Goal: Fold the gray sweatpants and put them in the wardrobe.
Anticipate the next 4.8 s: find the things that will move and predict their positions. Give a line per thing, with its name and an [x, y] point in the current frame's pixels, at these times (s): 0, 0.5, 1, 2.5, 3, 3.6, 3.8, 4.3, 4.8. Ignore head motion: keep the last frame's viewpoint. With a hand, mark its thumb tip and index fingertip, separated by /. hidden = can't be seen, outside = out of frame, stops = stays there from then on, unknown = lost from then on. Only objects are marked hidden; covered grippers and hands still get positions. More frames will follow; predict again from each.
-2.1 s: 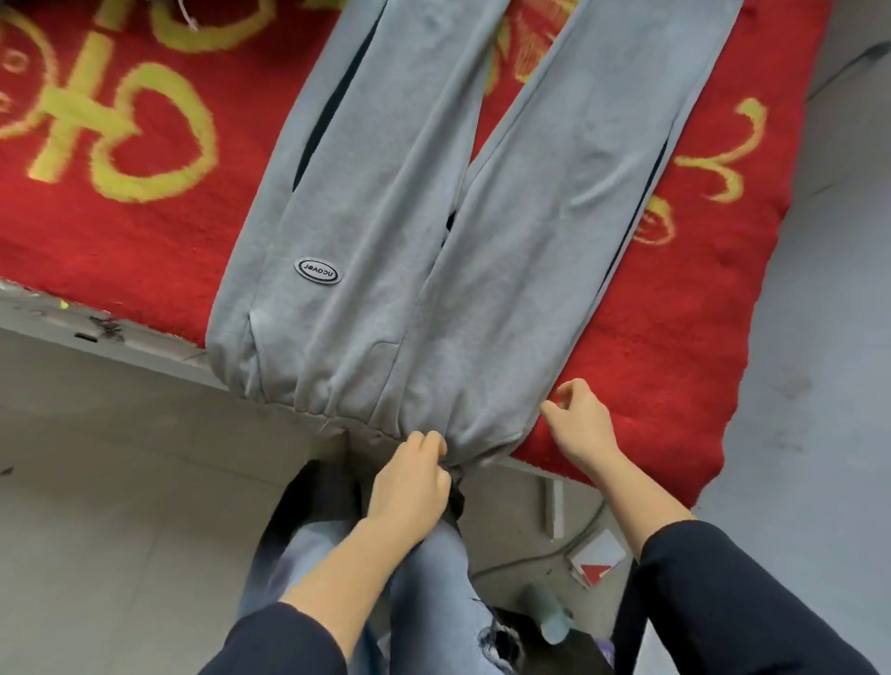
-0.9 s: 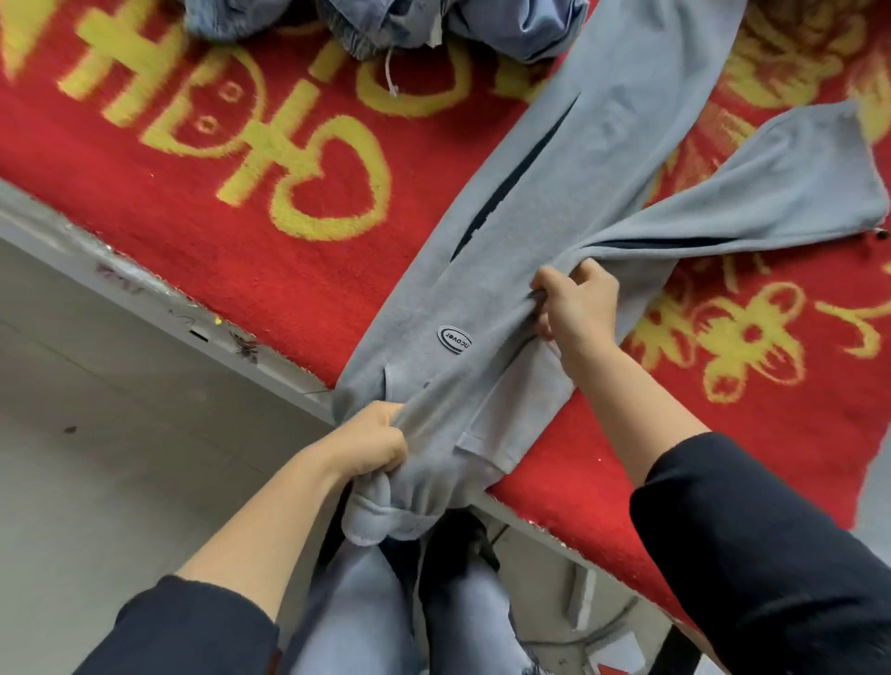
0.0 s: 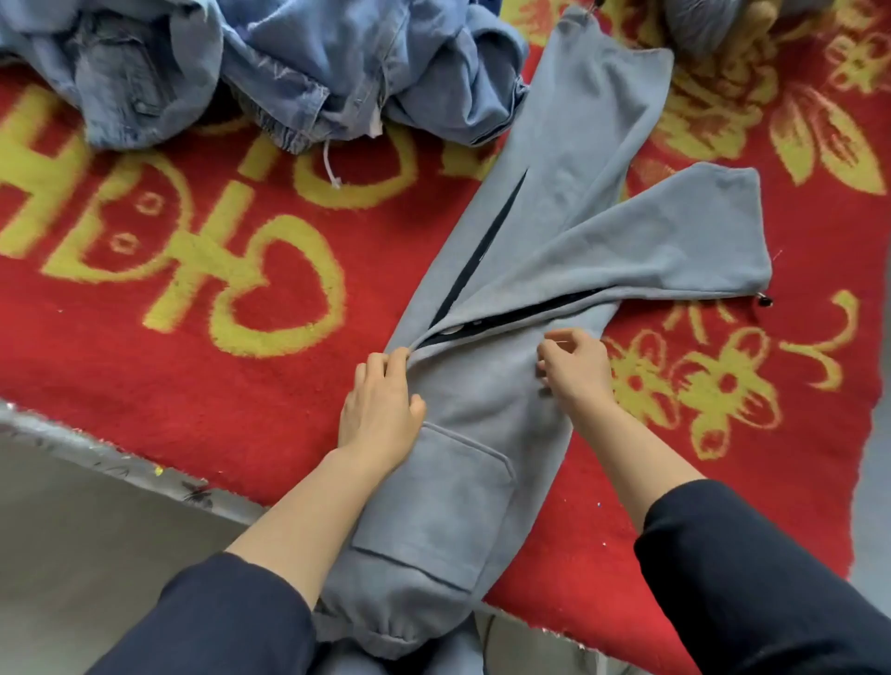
gray sweatpants: [501, 355] [524, 324] [546, 244] [493, 349] [480, 403] [455, 606] [457, 644] [520, 523] [529, 341]
left hand: [415, 391]/[404, 350] [486, 331]/[489, 278] [468, 249]/[476, 247] [337, 502]/[338, 469] [331, 588]/[333, 581] outside outside [448, 461]/[453, 476] [525, 149]/[537, 191]
right hand: [544, 345]/[540, 337] [663, 266]/[673, 277] [666, 47]/[712, 9] [436, 573]/[468, 576] [434, 612]/[432, 609] outside outside [634, 536]/[603, 575] [630, 258]/[615, 260]

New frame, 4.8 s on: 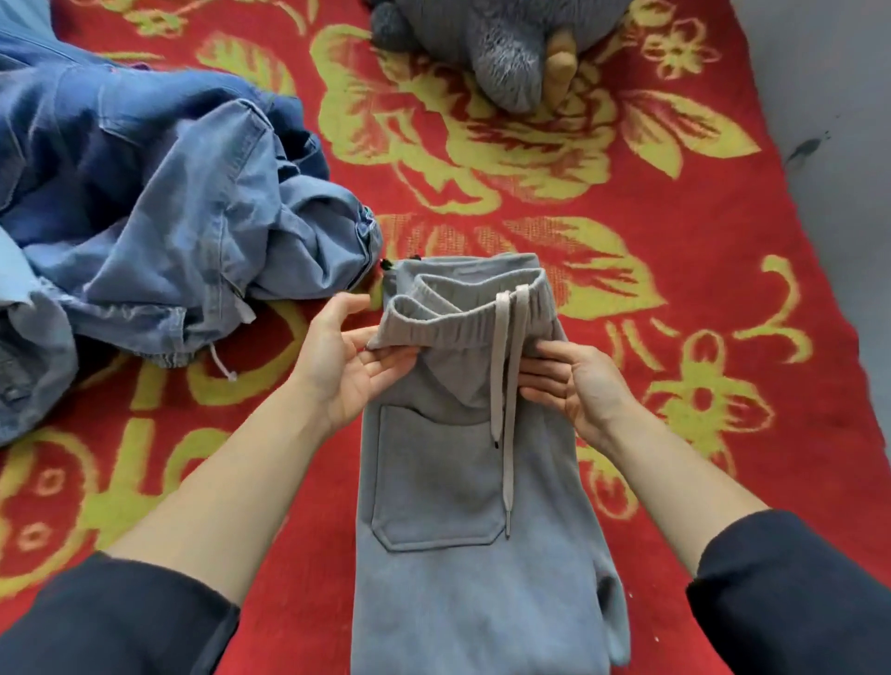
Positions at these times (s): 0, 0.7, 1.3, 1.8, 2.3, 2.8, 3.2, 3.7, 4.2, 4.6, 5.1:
gray sweatpants: [466, 480] [463, 441] [474, 451] [499, 548] outside [518, 558] [503, 549] [506, 611] outside hidden hidden
left hand: [377, 303]/[411, 327] [435, 454]/[418, 387] [382, 639]/[419, 570] [396, 671]/[402, 673] [434, 666]/[433, 650] [413, 474]/[431, 436] [471, 458]/[455, 408] [464, 518]/[443, 482] outside unknown
right hand: [532, 346]/[522, 349] [527, 428]/[530, 400] [560, 661]/[533, 559] [571, 607]/[608, 631] [628, 640]/[633, 632] [551, 465]/[550, 438] [516, 490]/[519, 401] [520, 535]/[541, 486] outside unknown

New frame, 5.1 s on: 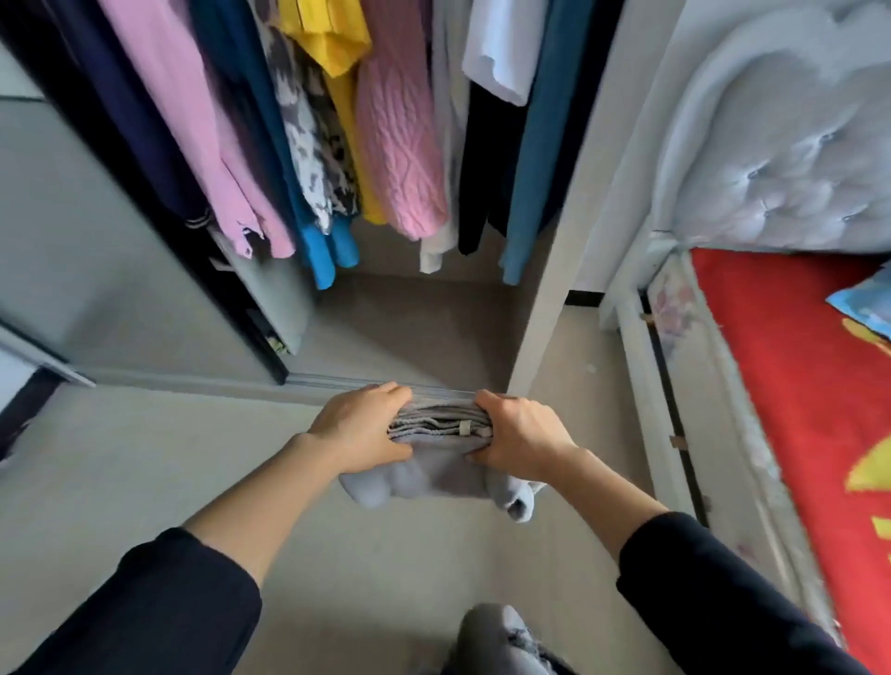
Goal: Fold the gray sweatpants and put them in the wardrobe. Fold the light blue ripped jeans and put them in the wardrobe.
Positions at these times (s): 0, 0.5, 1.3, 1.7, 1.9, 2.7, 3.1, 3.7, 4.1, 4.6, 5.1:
gray sweatpants: [440, 457] [343, 327] [363, 317] [366, 332] [364, 322] [348, 294] [357, 292] [357, 292] [357, 292] hidden hidden
left hand: [410, 446]/[405, 411] [328, 333]/[325, 319] [352, 322]/[349, 306] [355, 355]/[351, 338] [354, 342]/[348, 326] [328, 314]/[330, 297] [354, 328]/[353, 314] [395, 294]/[403, 286] [478, 352]/[489, 345] [754, 483]/[765, 465] outside
right hand: [463, 451]/[477, 414] [372, 329]/[373, 317] [382, 322]/[380, 312] [380, 354]/[383, 340] [383, 339]/[380, 325] [365, 325]/[364, 298] [380, 339]/[385, 317] [405, 318]/[427, 298] [483, 381]/[529, 369] [767, 571]/[840, 581] outside

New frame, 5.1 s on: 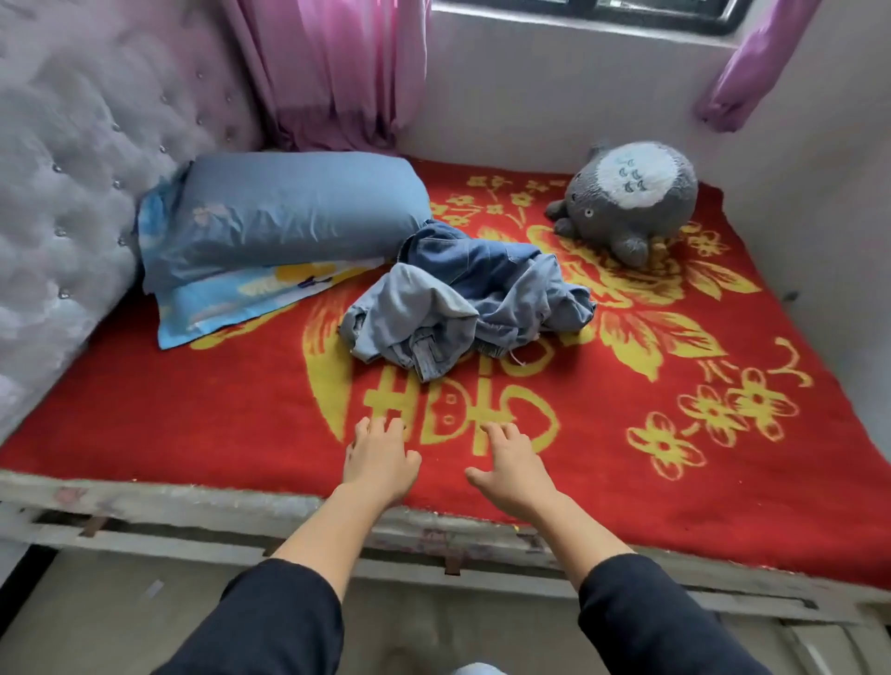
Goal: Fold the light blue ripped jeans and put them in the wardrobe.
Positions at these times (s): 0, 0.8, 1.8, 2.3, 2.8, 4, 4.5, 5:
light blue ripped jeans: [411, 320] [411, 320] [429, 322] [536, 354] [730, 350] outside outside [782, 416]
left hand: [410, 444]/[400, 420] [417, 370]/[421, 339] [442, 348]/[437, 338] [470, 395]/[472, 389] [629, 303]/[623, 298] unknown
right hand: [467, 464]/[483, 420] [456, 364]/[446, 349] [455, 285]/[459, 307] [609, 291]/[593, 277] outside outside outside outside/[868, 473]

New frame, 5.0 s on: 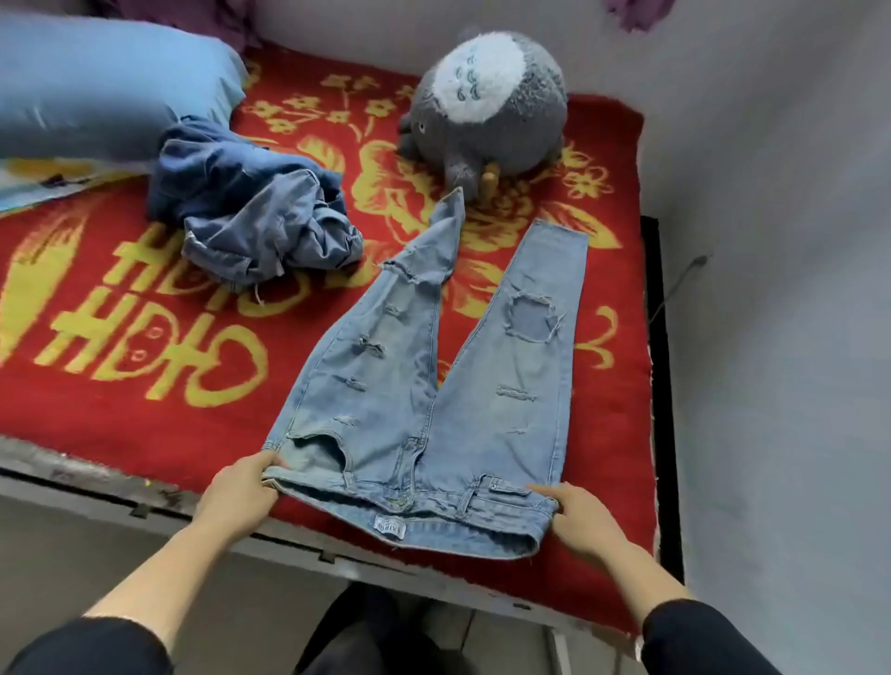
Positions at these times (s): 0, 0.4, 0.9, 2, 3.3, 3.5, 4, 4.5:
light blue ripped jeans: [434, 404] [428, 424] [419, 404] [401, 313] [427, 418] [427, 418] [428, 422] [385, 390]
left hand: [264, 490]/[289, 476] [289, 536]/[293, 507] [357, 377]/[348, 350] [366, 286]/[351, 270] [492, 501]/[485, 466] [525, 525]/[491, 486] [469, 525]/[476, 511] [292, 481]/[294, 477]
right hand: [552, 515]/[520, 488] [510, 560]/[498, 528] [442, 392]/[440, 380] [410, 200]/[402, 199] [529, 415]/[550, 397] [536, 450]/[561, 445] [521, 418]/[519, 414] [360, 346]/[370, 356]

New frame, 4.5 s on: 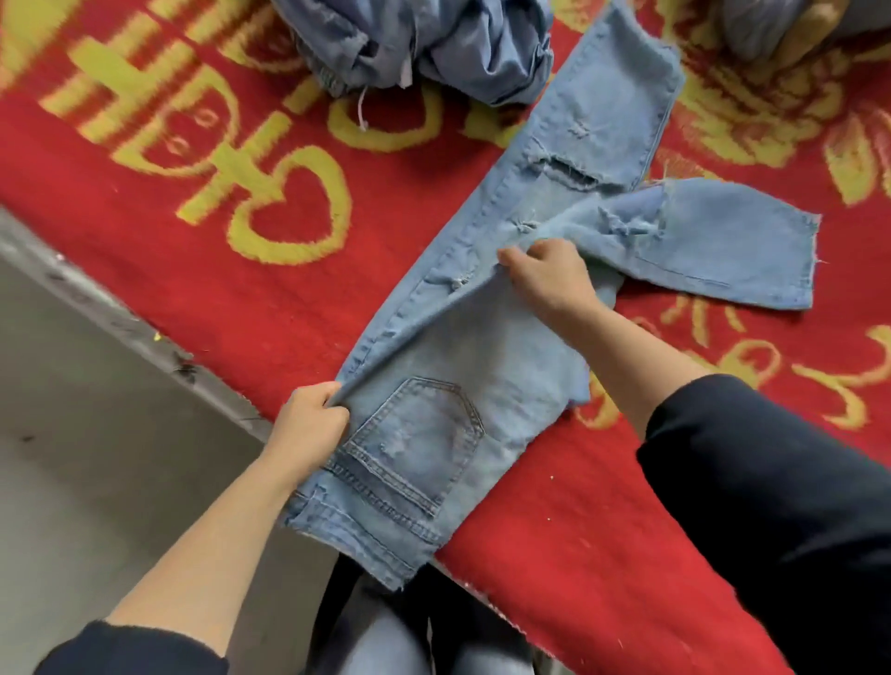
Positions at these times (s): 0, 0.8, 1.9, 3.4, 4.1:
light blue ripped jeans: [501, 327] [506, 313] [527, 267] [475, 371] [477, 389]
left hand: [340, 421]/[345, 424] [432, 302]/[429, 247] [472, 195]/[477, 211] [344, 497]/[343, 487] [391, 405]/[398, 407]
right hand: [506, 256]/[517, 281] [569, 283]/[575, 282] [578, 131]/[588, 108] [434, 547]/[431, 551] [545, 504]/[527, 503]

